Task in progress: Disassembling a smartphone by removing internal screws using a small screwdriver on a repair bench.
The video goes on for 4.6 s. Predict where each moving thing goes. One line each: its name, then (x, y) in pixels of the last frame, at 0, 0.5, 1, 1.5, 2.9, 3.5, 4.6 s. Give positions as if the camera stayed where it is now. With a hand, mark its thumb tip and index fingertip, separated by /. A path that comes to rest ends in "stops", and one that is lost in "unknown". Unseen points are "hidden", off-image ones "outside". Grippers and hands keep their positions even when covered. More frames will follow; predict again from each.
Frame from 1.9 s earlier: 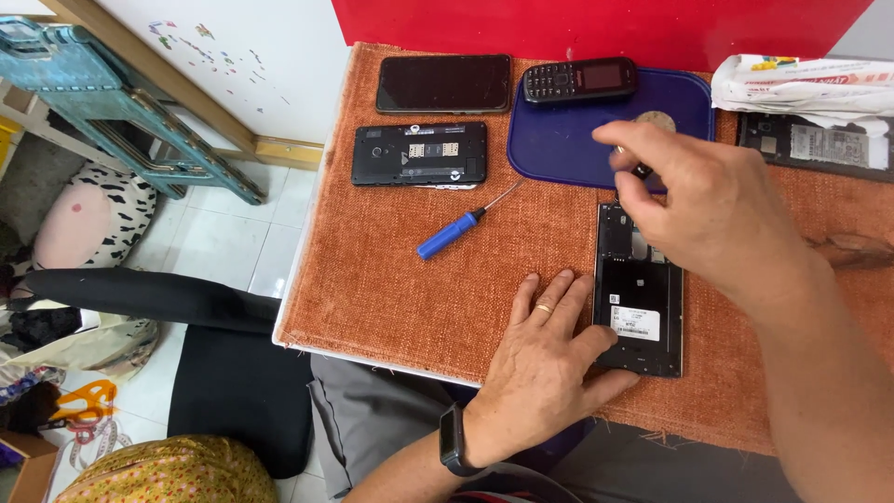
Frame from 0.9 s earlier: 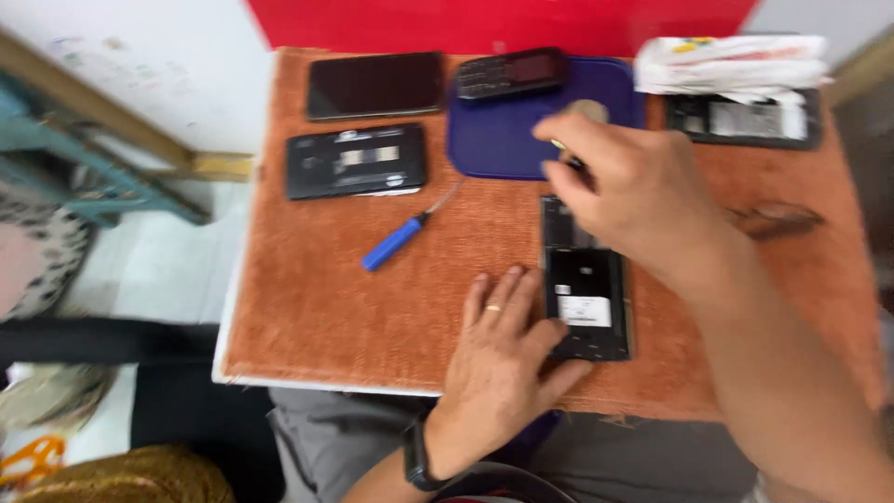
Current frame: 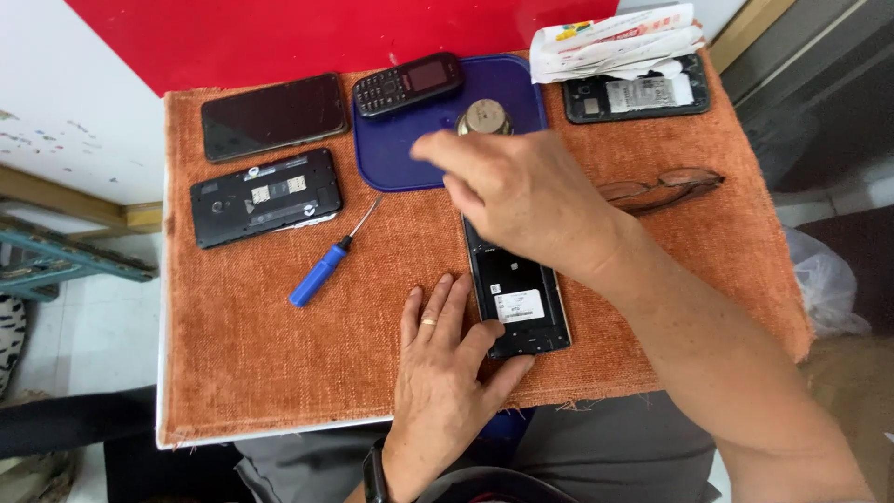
right hand: (450, 167)/(420, 156) (460, 165)/(417, 127) (447, 161)/(441, 134) (450, 162)/(426, 146) (466, 155)/(437, 139) (470, 162)/(435, 135) (455, 159)/(444, 122)

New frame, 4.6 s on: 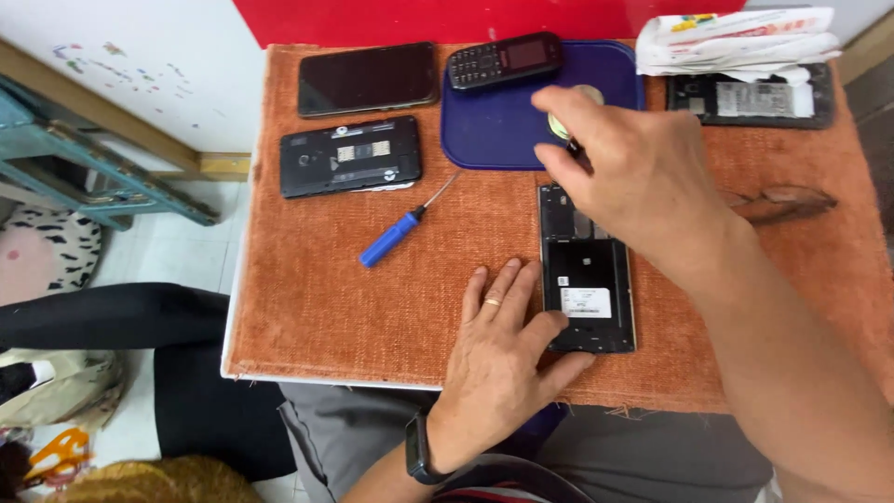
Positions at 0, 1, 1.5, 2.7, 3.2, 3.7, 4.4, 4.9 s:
right hand: (545, 141)/(545, 102) (558, 140)/(529, 111) (546, 147)/(541, 129) (542, 145)/(543, 126) (560, 156)/(517, 121) (549, 132)/(546, 113) (559, 144)/(538, 109) (547, 146)/(536, 115)

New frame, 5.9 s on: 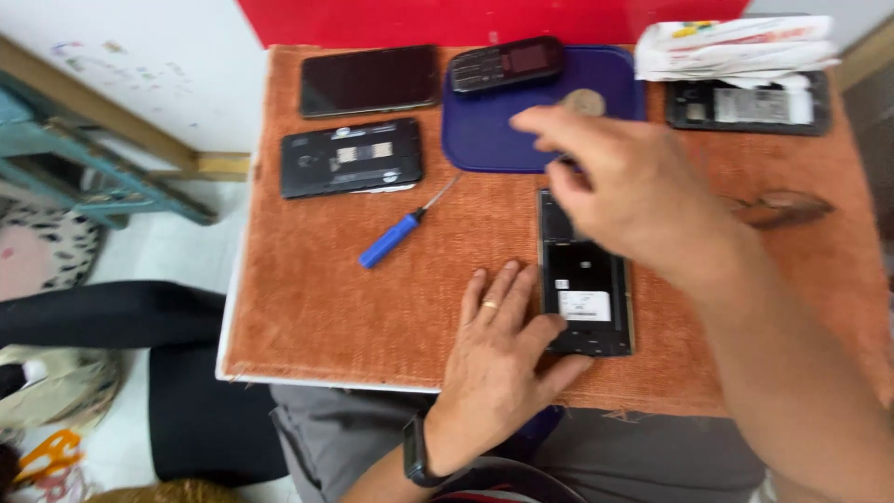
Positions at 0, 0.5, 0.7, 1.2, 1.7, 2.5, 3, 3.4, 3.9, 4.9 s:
left hand: (587, 356)/(559, 324) (586, 357)/(559, 321) (587, 356)/(559, 322) (584, 358)/(561, 322) (587, 357)/(561, 321) (608, 310)/(550, 223) (595, 358)/(550, 276) (586, 371)/(550, 297) (575, 357)/(558, 324) (571, 359)/(560, 324)
right hand: (559, 163)/(519, 119) (529, 163)/(557, 102) (556, 162)/(514, 123) (550, 141)/(543, 109) (542, 152)/(530, 124) (555, 160)/(520, 127) (547, 154)/(544, 120) (550, 149)/(541, 119) (553, 156)/(519, 130) (547, 149)/(532, 113)

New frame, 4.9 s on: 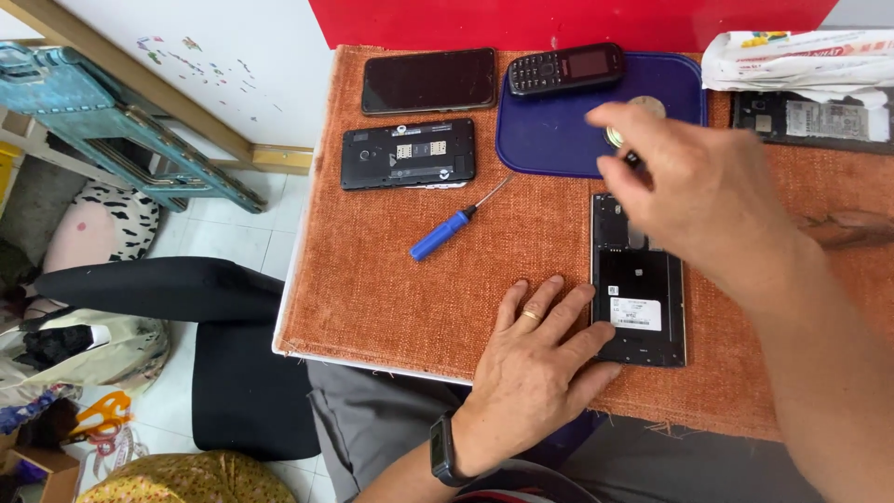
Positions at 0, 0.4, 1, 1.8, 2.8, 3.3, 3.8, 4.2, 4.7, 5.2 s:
left hand: (618, 365)/(608, 330) (617, 366)/(609, 330) (620, 363)/(609, 328) (619, 364)/(608, 327) (628, 361)/(605, 326) (629, 362)/(606, 326) (629, 360)/(606, 325) (629, 362)/(607, 324) (621, 374)/(605, 320) (602, 380)/(594, 314)
right hand: (608, 154)/(597, 118) (615, 155)/(608, 117) (623, 146)/(599, 121) (609, 150)/(611, 122) (626, 161)/(587, 113) (632, 161)/(584, 114) (631, 167)/(587, 109) (610, 171)/(589, 101) (630, 155)/(595, 97) (636, 156)/(594, 97)

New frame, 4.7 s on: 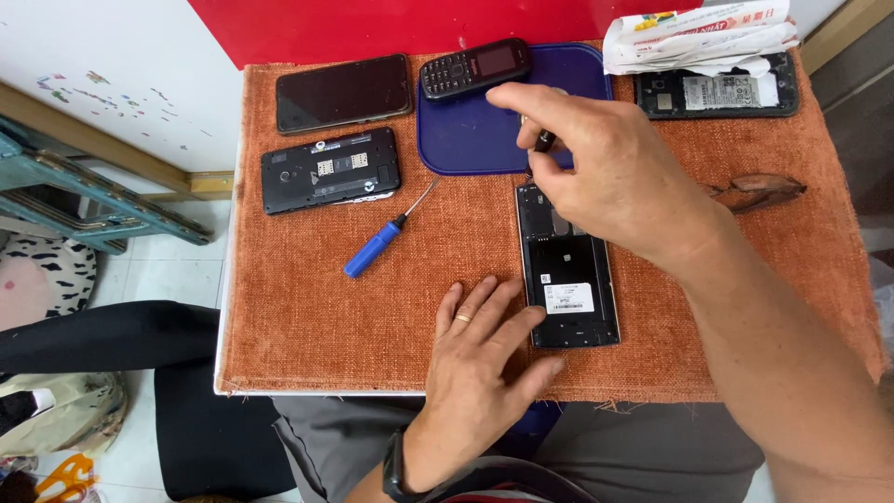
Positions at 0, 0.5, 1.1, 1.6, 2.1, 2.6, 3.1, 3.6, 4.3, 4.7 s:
small black precision screwdriver: (543, 141) (545, 142) (544, 141) (544, 142) (543, 143) (545, 140) (542, 144) (544, 138) (534, 118) (600, 97)
left hand: (562, 361)/(541, 311) (545, 371)/(530, 307) (550, 359)/(531, 314) (543, 364)/(525, 313) (545, 359)/(528, 316) (539, 364)/(523, 315) (528, 349)/(515, 307) (516, 348)/(508, 303) (492, 150)/(489, 148) (420, 137)/(420, 157)
right hand: (537, 149)/(491, 97) (544, 149)/(492, 96) (542, 147)/(491, 97) (543, 148)/(492, 96) (539, 146)/(491, 96) (540, 142)/(494, 92) (539, 148)/(491, 100) (537, 140)/(495, 90) (522, 110)/(511, 57) (566, 86)/(574, 35)

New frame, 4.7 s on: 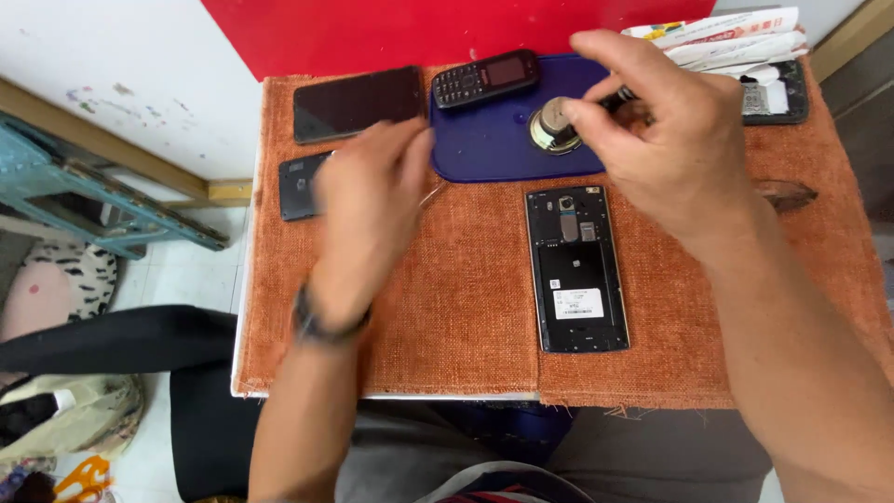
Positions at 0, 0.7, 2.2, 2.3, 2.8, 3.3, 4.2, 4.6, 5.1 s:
small black precision screwdriver: (603, 106) (660, 137) (640, 150) stops
right hand: (570, 96)/(577, 47) (637, 153)/(623, 96) (611, 133)/(608, 113) (612, 138)/(606, 114) (607, 150)/(605, 123) (619, 145)/(587, 114) (613, 155)/(603, 105) (627, 153)/(594, 110) (612, 150)/(595, 102)

